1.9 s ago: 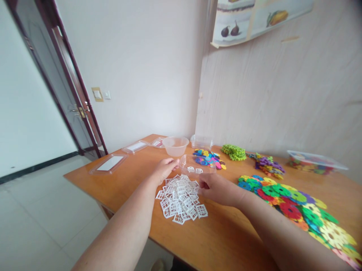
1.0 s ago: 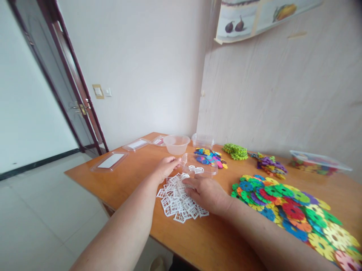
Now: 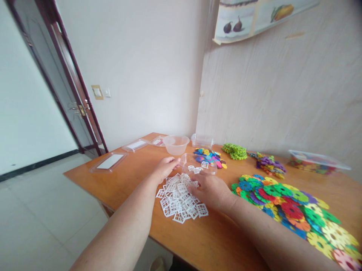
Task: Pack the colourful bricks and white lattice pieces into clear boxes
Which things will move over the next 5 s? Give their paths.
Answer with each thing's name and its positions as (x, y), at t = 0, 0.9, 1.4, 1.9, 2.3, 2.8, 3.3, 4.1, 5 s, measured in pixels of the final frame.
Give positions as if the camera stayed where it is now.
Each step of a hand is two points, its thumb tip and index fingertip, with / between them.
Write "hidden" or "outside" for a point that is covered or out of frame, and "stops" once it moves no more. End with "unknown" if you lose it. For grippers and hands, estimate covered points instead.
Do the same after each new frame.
white lattice piece: hidden hidden hidden hidden hidden (192, 186) (198, 161) hidden hidden
right hand: (192, 187)/(192, 182) (205, 166)/(201, 162) (187, 195)/(186, 194) (203, 163)/(201, 169) (205, 168)/(200, 166) (191, 188)/(190, 186) (205, 166)/(200, 164) (197, 189)/(198, 187) (192, 187)/(191, 185)

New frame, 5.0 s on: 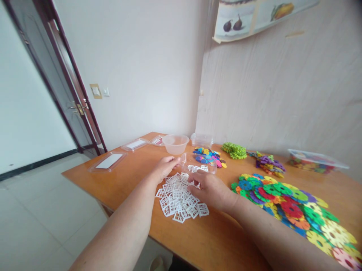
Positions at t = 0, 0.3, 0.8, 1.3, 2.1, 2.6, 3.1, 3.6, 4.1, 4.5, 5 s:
white lattice piece: hidden hidden hidden hidden (196, 172) (197, 162) stops
white lattice piece: hidden hidden hidden hidden hidden hidden hidden hidden hidden (199, 184) (196, 170)
right hand: (192, 187)/(190, 185) (188, 192)/(189, 192) (197, 174)/(197, 180) (198, 185)/(195, 184) (202, 175)/(203, 175) (201, 191)/(195, 187) (200, 187)/(201, 192) (209, 163)/(202, 157) (201, 194)/(202, 192) (202, 194)/(201, 192) (204, 171)/(203, 177)

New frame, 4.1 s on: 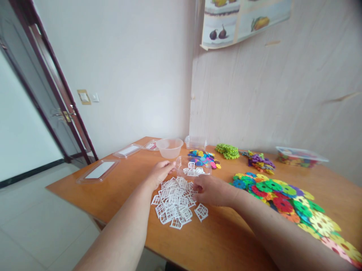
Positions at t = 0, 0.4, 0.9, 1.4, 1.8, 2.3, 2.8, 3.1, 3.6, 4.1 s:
white lattice piece: hidden (195, 188) (192, 174) hidden hidden hidden hidden hidden hidden hidden
white lattice piece: (201, 212) (201, 212) (201, 212) (201, 212) (201, 212) (201, 212) (201, 212) (201, 205) (200, 182) hidden
right hand: (197, 198)/(198, 195) (198, 197)/(197, 195) (199, 174)/(199, 180) (202, 210)/(205, 201) (205, 212)/(204, 204) (203, 195)/(205, 199) (207, 172)/(203, 173) (203, 214)/(204, 205) (203, 188)/(201, 187) (193, 184)/(186, 182)

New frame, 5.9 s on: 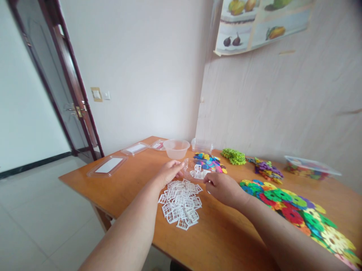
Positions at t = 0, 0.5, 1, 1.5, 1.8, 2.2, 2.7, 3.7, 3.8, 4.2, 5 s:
right hand: (208, 184)/(206, 186) (212, 191)/(211, 192) (214, 170)/(214, 171) (196, 195)/(192, 186) (197, 191)/(199, 197) (207, 171)/(203, 170) (192, 195)/(190, 193) (199, 198)/(200, 197) (200, 200)/(202, 201) (202, 199)/(203, 196) (202, 195)/(197, 191)

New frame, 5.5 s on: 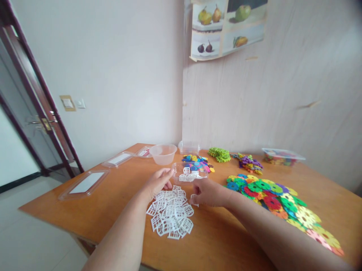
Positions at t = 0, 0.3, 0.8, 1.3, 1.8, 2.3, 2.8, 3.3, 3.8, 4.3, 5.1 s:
white lattice piece: (194, 200) (195, 173) hidden hidden hidden hidden hidden hidden hidden hidden hidden
white lattice piece: hidden hidden hidden hidden hidden hidden hidden (184, 194) (182, 178) hidden hidden
white lattice piece: hidden hidden hidden hidden hidden (178, 188) (178, 188) (178, 188) (178, 188) (178, 188) (187, 180)
left hand: (174, 170)/(175, 174) (174, 170)/(175, 174) (174, 169)/(175, 173) (175, 170)/(175, 173) (174, 170)/(175, 174) (175, 170)/(175, 174) (175, 170)/(175, 175) (175, 170)/(175, 173) (175, 170)/(175, 174) (175, 170)/(169, 168) (174, 170)/(171, 168)
right hand: (192, 202)/(197, 196) (196, 178)/(199, 177) (192, 215)/(190, 205) (193, 210)/(195, 203) (195, 180)/(195, 179) (184, 206)/(181, 203) (198, 170)/(192, 166) (185, 199)/(187, 197) (190, 179)/(188, 180) (188, 192)/(180, 188) (193, 180)/(194, 184)

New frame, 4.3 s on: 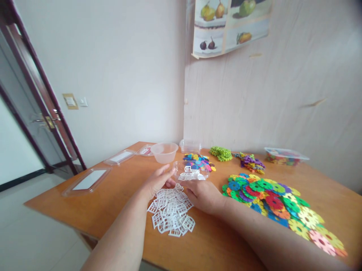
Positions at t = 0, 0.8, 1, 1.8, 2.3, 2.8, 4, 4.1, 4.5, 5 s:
pile of white lattice pieces: (171, 211) (171, 211) (171, 211) (171, 211) (171, 211) (165, 213) (176, 206) stops
white lattice piece: (179, 187) (188, 179) hidden hidden hidden hidden hidden hidden hidden hidden
left hand: (176, 168)/(170, 166) (175, 168)/(172, 166) (173, 167)/(172, 166) (171, 165)/(171, 168) (166, 164)/(165, 172) (159, 171)/(160, 176) (148, 186)/(138, 180) stops
right hand: (189, 190)/(180, 187) (194, 179)/(195, 182) (201, 169)/(197, 167) (186, 188)/(188, 190) (198, 169)/(193, 165) (171, 244)/(162, 204) (191, 197)/(193, 195) (193, 196)/(194, 196) (197, 183)/(196, 187) (197, 184)/(192, 183)

